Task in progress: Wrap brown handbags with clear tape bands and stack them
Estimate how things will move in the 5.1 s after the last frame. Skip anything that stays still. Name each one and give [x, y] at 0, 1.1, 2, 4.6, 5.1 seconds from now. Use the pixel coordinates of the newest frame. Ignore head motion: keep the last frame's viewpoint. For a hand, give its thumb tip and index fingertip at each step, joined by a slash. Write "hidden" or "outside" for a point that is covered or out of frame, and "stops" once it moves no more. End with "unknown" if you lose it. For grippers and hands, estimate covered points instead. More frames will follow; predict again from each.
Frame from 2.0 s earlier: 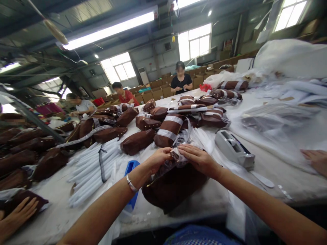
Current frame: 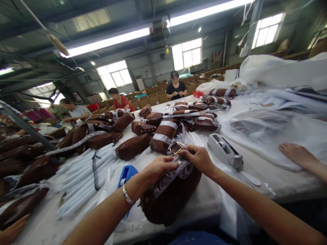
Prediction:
paper strip band: hidden hidden hidden [51, 196] [36, 189]
left hand: [180, 166]/[181, 165] [179, 168]/[182, 165] [172, 155]/[172, 158] unknown
right hand: [180, 150]/[180, 153] [178, 178]/[172, 164] [191, 173]/[188, 166] [69, 184]/[60, 190] [38, 194]/[39, 198]

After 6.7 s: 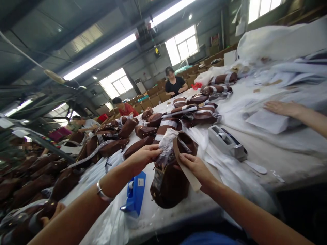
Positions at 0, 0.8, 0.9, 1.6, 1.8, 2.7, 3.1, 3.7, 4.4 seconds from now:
brown handbag with plastic-wrapped strap: [171, 176] [176, 175] [176, 175] [177, 180] [176, 179] [173, 183] [172, 184] stops
paper strip band: [186, 165] [200, 185] [200, 184] [197, 186] [196, 184] [194, 180] [188, 177] [183, 174] [182, 169]
left hand: [167, 150]/[170, 150] [181, 154]/[183, 150] [179, 154]/[182, 150] [183, 158]/[186, 152] [181, 158]/[183, 151] [180, 162]/[185, 155] [179, 164]/[184, 157] [176, 165]/[181, 158] [175, 165]/[163, 143]
right hand: [177, 154]/[175, 158] [189, 165]/[188, 173] [189, 167]/[185, 173] [184, 158]/[182, 163] [183, 167]/[178, 162] [181, 167]/[180, 163] [181, 168]/[181, 164] [183, 167]/[179, 167] [177, 164]/[176, 164]

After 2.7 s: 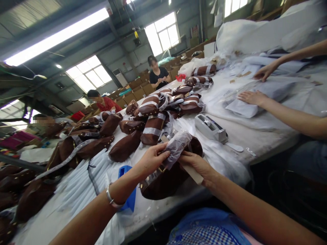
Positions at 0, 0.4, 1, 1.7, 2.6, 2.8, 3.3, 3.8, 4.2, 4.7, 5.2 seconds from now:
paper strip band: [188, 168] [183, 166] [177, 163] [176, 159] [170, 151] [169, 152] [169, 152] [168, 156] [172, 161] [172, 159] [174, 158]
left hand: [174, 153]/[177, 145] [173, 154]/[177, 147] [169, 156]/[174, 148] [168, 156]/[154, 136] [169, 156]/[168, 150] [169, 156]/[169, 150] [170, 157]/[171, 152] [165, 154]/[168, 151] [165, 159]/[168, 148] [171, 164]/[166, 147] [171, 164]/[167, 147]
right hand: [175, 157]/[173, 153] [175, 158]/[174, 154] [177, 156]/[173, 157] [171, 154]/[170, 155] [172, 158]/[171, 153] [171, 158]/[170, 153] [171, 158]/[171, 151] [172, 157]/[170, 155] [169, 157]/[170, 152] [170, 154]/[169, 153] [172, 157]/[171, 151]

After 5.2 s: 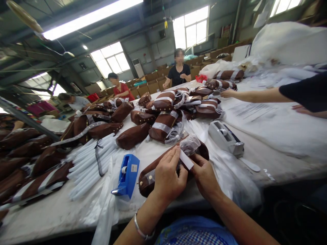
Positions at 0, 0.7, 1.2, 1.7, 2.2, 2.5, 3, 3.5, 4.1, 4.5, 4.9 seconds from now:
brown handbag with plastic-wrapped strap: [174, 169] [174, 170] [174, 173] [176, 172] [175, 170] [174, 170] [171, 180] [166, 176] [163, 170] [164, 170] [167, 164]
paper strip band: [186, 160] [186, 159] [182, 154] [183, 152] [183, 152] [183, 151] [179, 154] [174, 149] [169, 143] stops
left hand: [181, 165]/[181, 147] [188, 162]/[182, 148] [178, 152]/[180, 150] [178, 154]/[179, 150] [177, 161]/[184, 152] [179, 165]/[184, 150] [178, 157]/[177, 146] [176, 152]/[174, 149] [171, 145]/[168, 144] stops

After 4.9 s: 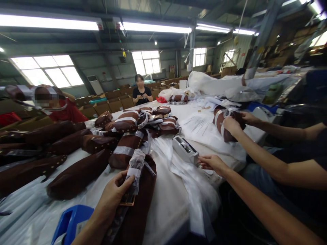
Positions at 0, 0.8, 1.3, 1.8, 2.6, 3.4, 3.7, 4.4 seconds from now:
brown handbag with plastic-wrapped strap: [133, 204] [127, 225] [125, 231] [124, 235] [131, 230] [128, 215] [130, 207] [122, 195]
paper strip band: [134, 173] [137, 177] [136, 182] [139, 184] [145, 182] [136, 173] [129, 166] hidden
piece of clear tape: [199, 161] [146, 175] [140, 181] hidden hidden hidden hidden hidden
left hand: [135, 175]/[133, 172] [139, 179]/[137, 177] [140, 186]/[137, 181] [140, 190]/[138, 185] [146, 188]/[140, 176] [141, 203]/[127, 176] [126, 178]/[116, 160] [74, 211]/[53, 212]
right hand: [196, 158]/[199, 161] [149, 179]/[150, 182] [138, 182]/[147, 188] [145, 186]/[140, 187] [144, 182]/[145, 184] [144, 184]/[140, 172] [158, 171]/[157, 163] [145, 177]/[148, 167]

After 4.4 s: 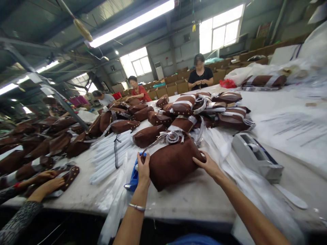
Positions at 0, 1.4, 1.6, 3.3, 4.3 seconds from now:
brown handbag with plastic-wrapped strap: [173, 162] [176, 189] [175, 188] [180, 177] [177, 179]
left hand: [146, 155]/[138, 150] [159, 212]/[165, 203] [157, 212]/[165, 205] [169, 205]/[178, 199] [164, 197]/[178, 194]
right hand: [194, 158]/[197, 151] [203, 204]/[186, 198] [203, 206]/[185, 199] unknown

